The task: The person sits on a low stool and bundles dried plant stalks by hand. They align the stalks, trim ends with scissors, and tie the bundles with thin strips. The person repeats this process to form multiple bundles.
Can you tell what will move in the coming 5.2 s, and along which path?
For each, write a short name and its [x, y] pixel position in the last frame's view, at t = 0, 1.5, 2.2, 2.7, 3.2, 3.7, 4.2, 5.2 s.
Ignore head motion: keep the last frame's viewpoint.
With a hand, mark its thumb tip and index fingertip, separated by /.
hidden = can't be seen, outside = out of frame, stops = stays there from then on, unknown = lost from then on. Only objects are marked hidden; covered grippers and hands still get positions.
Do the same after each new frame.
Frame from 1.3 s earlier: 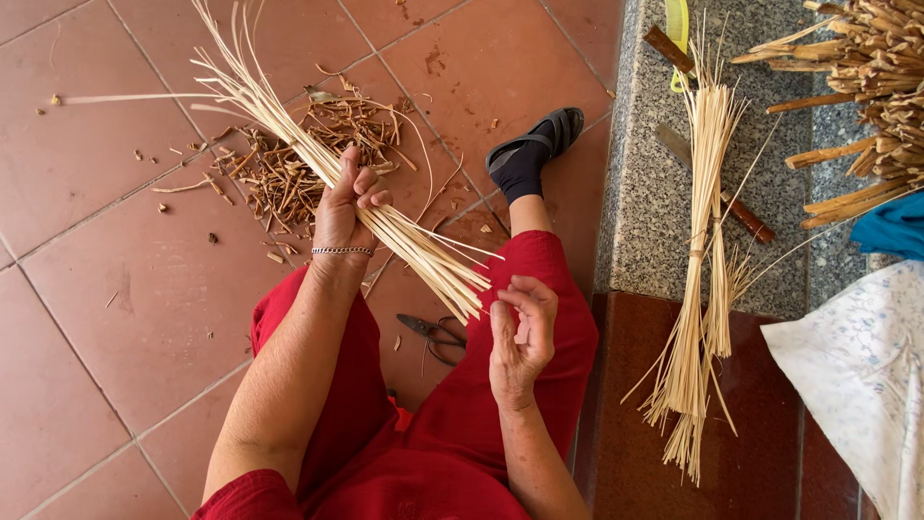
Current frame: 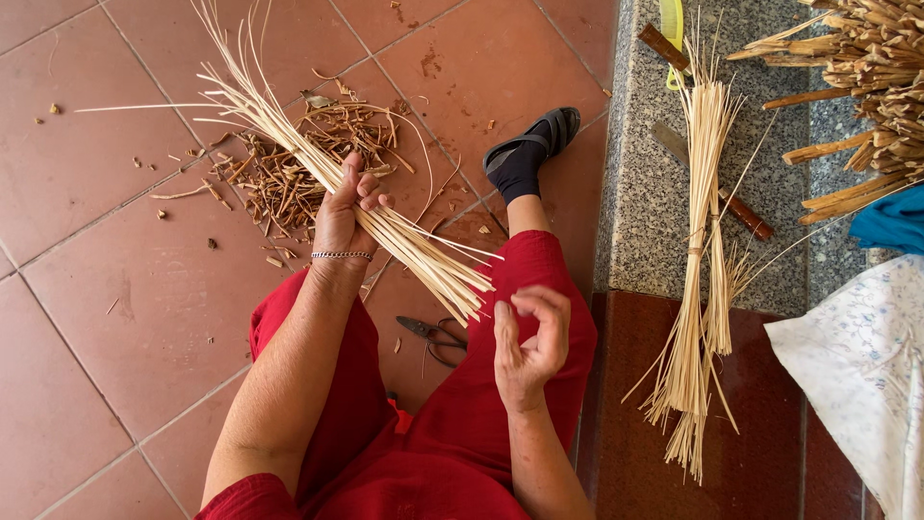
bundle of pale dried stalks: [335, 178] [339, 186] [337, 183] [344, 180] [326, 172] [330, 145] [292, 128] [360, 155]
left hand: [346, 168]/[356, 156] [354, 169]/[359, 161] [351, 167]/[357, 161] [369, 170]/[371, 166] [358, 166]/[359, 158] [386, 174]/[385, 173] [314, 119]/[311, 121] [323, 139]/[350, 137]
right hand: [497, 302]/[507, 301] [483, 295]/[490, 292] [504, 301]/[506, 303] [542, 285]/[526, 228] [548, 275]/[546, 226] [432, 284]/[434, 267] [420, 305]/[426, 294] [434, 308]/[416, 316]

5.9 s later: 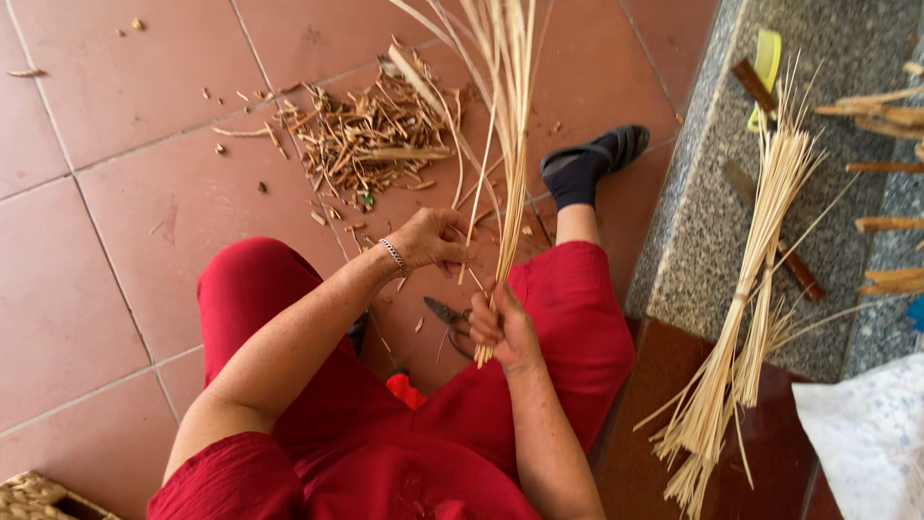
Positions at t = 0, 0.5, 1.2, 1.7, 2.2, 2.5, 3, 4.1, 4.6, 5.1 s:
bundle of pale dried stalks: [514, 188] [517, 198] [425, 92] [519, 80] [559, 157] [559, 160] [498, 114] [561, 174] [520, 151] [512, 100]
left hand: [472, 255]/[471, 243] [482, 326]/[468, 324] [455, 70]/[448, 72] [557, 85]/[550, 77] [584, 176]/[584, 147] [561, 188]/[569, 164] outside/[520, 28] [434, 232]/[456, 235] [519, 169]/[499, 151] [542, 40]/[546, 63]
right hand: [504, 285]/[488, 287] [495, 279]/[482, 276] [471, 285]/[471, 272] [464, 228]/[474, 221] [540, 169]/[520, 157] [557, 169]/[543, 154] [498, 213]/[481, 218] [510, 217]/[489, 221] [470, 256]/[456, 266] [434, 277]/[425, 288]

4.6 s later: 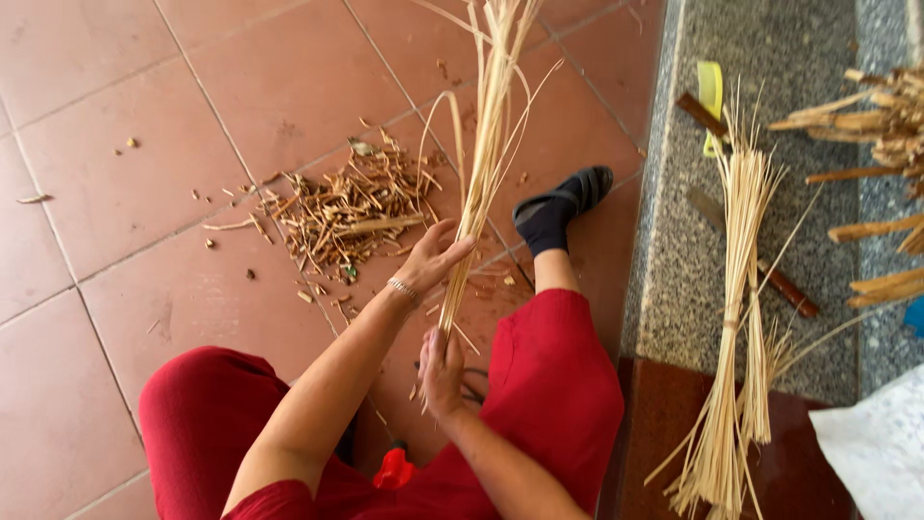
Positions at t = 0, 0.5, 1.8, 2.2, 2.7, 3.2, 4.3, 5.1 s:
bundle of pale dried stalks: [474, 217] [454, 174] [530, 182] [517, 159] [329, 245] [316, 301] [320, 341] [333, 341]
dark metal scissors: [465, 381] [465, 381] [465, 381] [465, 381] [447, 385] [448, 381] [394, 340] [401, 350]
left hand: [472, 235]/[456, 218] [468, 121]/[479, 138] [606, 122]/[601, 101] [575, 139]/[554, 145] [398, 224]/[384, 232] [366, 276]/[364, 276] [348, 319]/[354, 322] [360, 323]/[366, 328]
right hand: [439, 322]/[428, 334] [407, 347]/[400, 360] [354, 387]/[356, 394] [355, 371]/[359, 376] [453, 357]/[456, 346] [455, 366]/[455, 360] [365, 320]/[374, 330] [370, 330]/[384, 347]

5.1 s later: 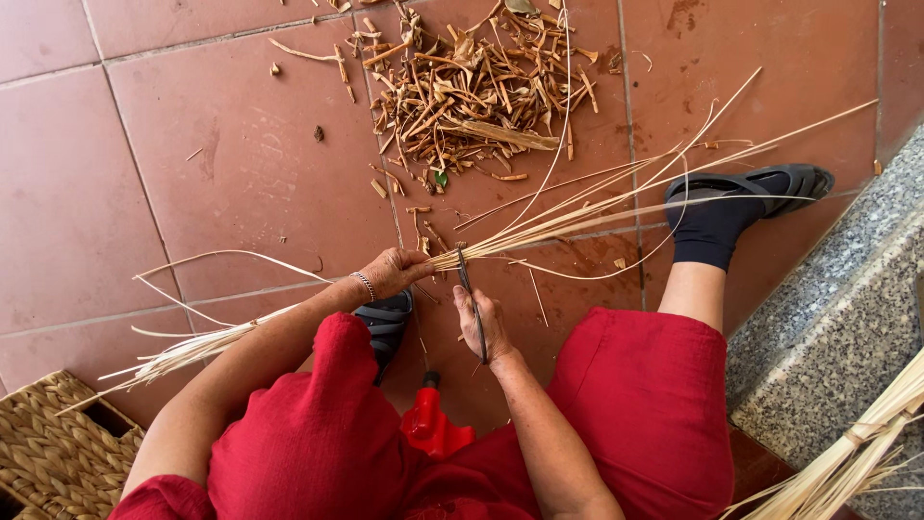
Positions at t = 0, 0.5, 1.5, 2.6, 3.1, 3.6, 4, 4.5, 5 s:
bundle of pale dried stalks: [404, 272] [407, 282] [293, 314] [492, 182] [726, 405] [772, 342] [856, 359] [843, 333] [793, 339]
dark metal scissors: [471, 298] [474, 302] [472, 304] [546, 323] stops
single long thin stalk: hidden hidden [653, 92] [653, 92] [653, 92] [653, 92] [624, 82] [644, 58] [785, 310]
left hand: [442, 265]/[444, 268] [445, 279]/[445, 280] [443, 275]/[440, 277] [622, 131]/[583, 138] outside [760, 179]/[754, 123] [555, 195]/[547, 195] [578, 168]/[578, 161] [638, 335]/[646, 327]
right hand: [453, 282]/[456, 296] [460, 277]/[455, 297] [461, 280]/[458, 296] [519, 319]/[571, 293] [579, 496]/[577, 353] [728, 365]/[685, 362] [817, 370]/[789, 356] [775, 337]/[761, 327] [766, 330]/[758, 310]

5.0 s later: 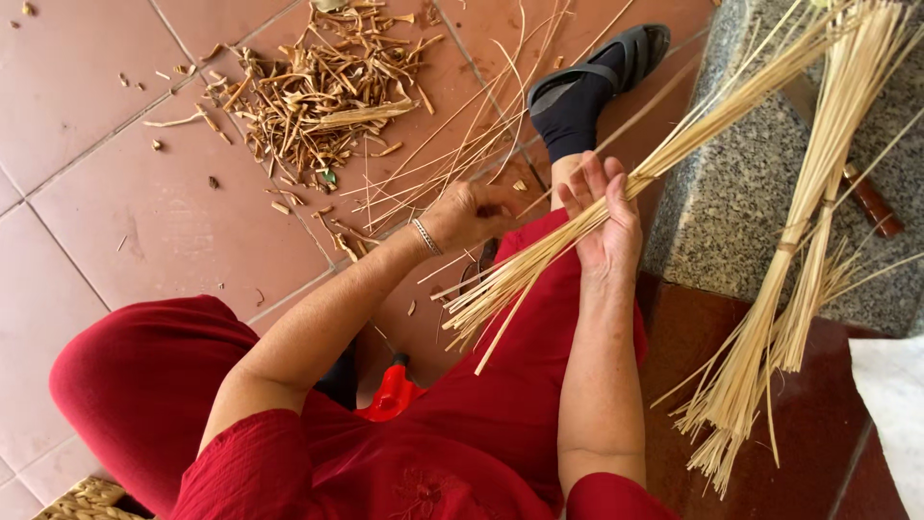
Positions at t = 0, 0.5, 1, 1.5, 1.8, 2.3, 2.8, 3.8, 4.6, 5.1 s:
bundle of pale dried stalks: [650, 170] [649, 179] [697, 190] [697, 180] [694, 174] [690, 170] [689, 164] [636, 171] [664, 170] [664, 171]
bunch of thin stalk offcuts: [462, 144] [462, 144] [462, 144] [482, 121] [484, 115] [479, 119] [464, 133] [464, 133] [469, 122] [470, 140]
single long thin stalk: [606, 142] [682, 100] hidden hidden hidden hidden hidden hidden hidden hidden
single long thin stalk: hidden hidden hidden hidden hidden hidden [517, 13] [603, 128] hidden hidden
left hand: [509, 226]/[514, 217] [527, 255]/[534, 248] [465, 175]/[465, 175] [454, 166]/[452, 159] [446, 149]/[445, 151] [444, 152]/[438, 143] [444, 158]/[434, 156] [506, 227]/[508, 219] [448, 207]/[401, 152] [429, 208]/[412, 185]
right hand: [625, 173]/[611, 160] [613, 179]/[605, 171] [655, 197]/[644, 190] [654, 198]/[642, 190] [650, 196]/[637, 189] [641, 195]/[630, 187] [636, 191]/[624, 183] [597, 180]/[589, 173] [626, 186]/[611, 181] [625, 188]/[611, 183]

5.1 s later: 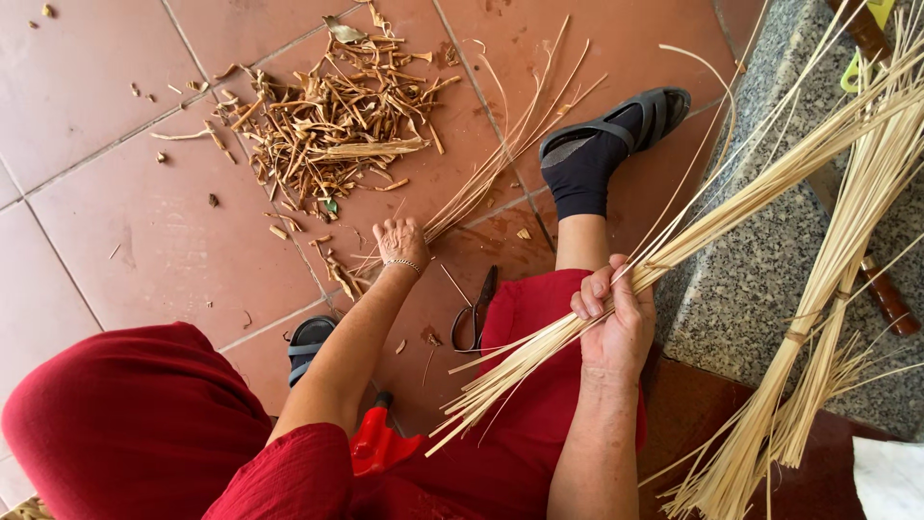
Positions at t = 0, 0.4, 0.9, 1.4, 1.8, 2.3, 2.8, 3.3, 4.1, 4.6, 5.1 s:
bundle of pale dried stalks: [671, 257] [666, 255] [669, 244] [646, 258] [662, 285] [832, 370] [892, 400] outside [681, 294] [460, 321] [562, 288]
bunch of thin stalk offcuts: [476, 185] [431, 140] [405, 156] [406, 110] [503, 102] [628, 109] [678, 216] [670, 223] stops
left hand: [428, 248]/[414, 222] [418, 197]/[421, 197] [379, 223]/[368, 218] [402, 191]/[399, 201] [485, 173]/[493, 181] [635, 144]/[642, 148] [653, 285]/[637, 267] [666, 299]/[662, 297] [454, 338]/[456, 317] [416, 337]/[421, 287] [410, 334]/[410, 312]
right hand: [630, 268]/[615, 261] [626, 267]/[611, 260] [618, 264]/[605, 258] [612, 266]/[590, 254] [631, 291]/[611, 276] [754, 375]/[743, 358] [803, 402]/[797, 381] [829, 361]/[827, 345] [438, 417]/[463, 368] [305, 385]/[320, 371] [426, 328]/[418, 322]

